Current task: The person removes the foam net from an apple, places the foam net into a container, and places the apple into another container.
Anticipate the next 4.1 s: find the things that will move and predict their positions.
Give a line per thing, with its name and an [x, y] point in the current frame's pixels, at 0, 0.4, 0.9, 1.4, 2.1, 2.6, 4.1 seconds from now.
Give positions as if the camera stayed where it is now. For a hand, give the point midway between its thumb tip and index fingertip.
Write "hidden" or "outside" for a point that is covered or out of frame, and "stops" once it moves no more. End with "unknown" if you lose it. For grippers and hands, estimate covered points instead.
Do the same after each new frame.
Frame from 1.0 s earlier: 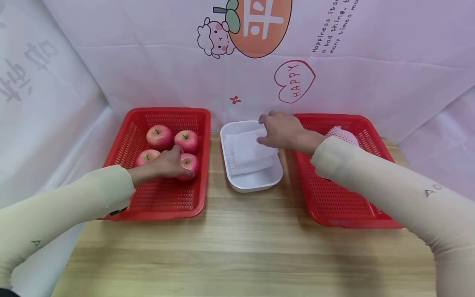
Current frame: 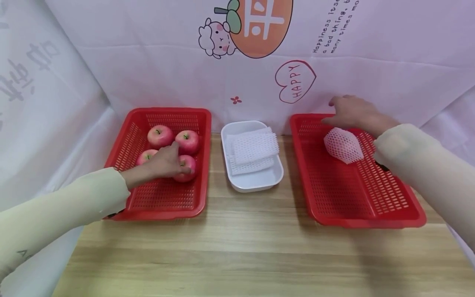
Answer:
red apple: [341, 144] [341, 144] [341, 144] [340, 143] [339, 141] [333, 134] [264, 214]
white foam net: [344, 145] [344, 145] [344, 145] [342, 145] [341, 145] [331, 135] [263, 214]
left hand: [191, 159] [190, 148] [196, 147] [208, 160] [216, 168] [220, 168] [245, 205]
right hand: [332, 115] [345, 125] [342, 137] [341, 139] [342, 139] [336, 131] [265, 216]

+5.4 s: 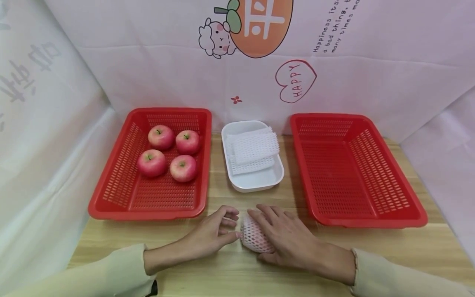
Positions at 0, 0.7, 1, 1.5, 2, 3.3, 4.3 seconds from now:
red apple: [258, 232] [262, 232] [262, 232] [262, 232] [258, 234] [242, 231] [229, 234]
white foam net: [258, 232] [261, 232] [262, 232] [262, 232] [261, 235] [250, 233] [268, 194]
left hand: [244, 224] [247, 230] [249, 230] [256, 232] [258, 236] [248, 233] [239, 232]
right hand: [257, 234] [268, 231] [269, 232] [268, 232] [264, 233] [272, 235] [290, 190]

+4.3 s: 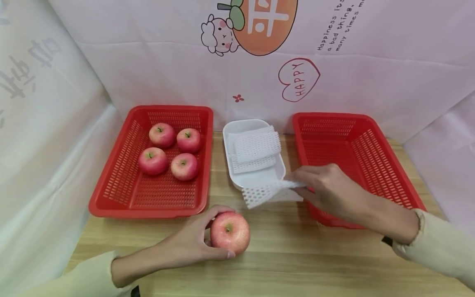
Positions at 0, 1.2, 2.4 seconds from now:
red apple: [230, 233] [189, 180] [163, 185]
white foam net: [270, 194] [256, 172] [256, 172]
left hand: [240, 232] [196, 174] [168, 184]
right hand: [292, 190] [268, 167] [283, 168]

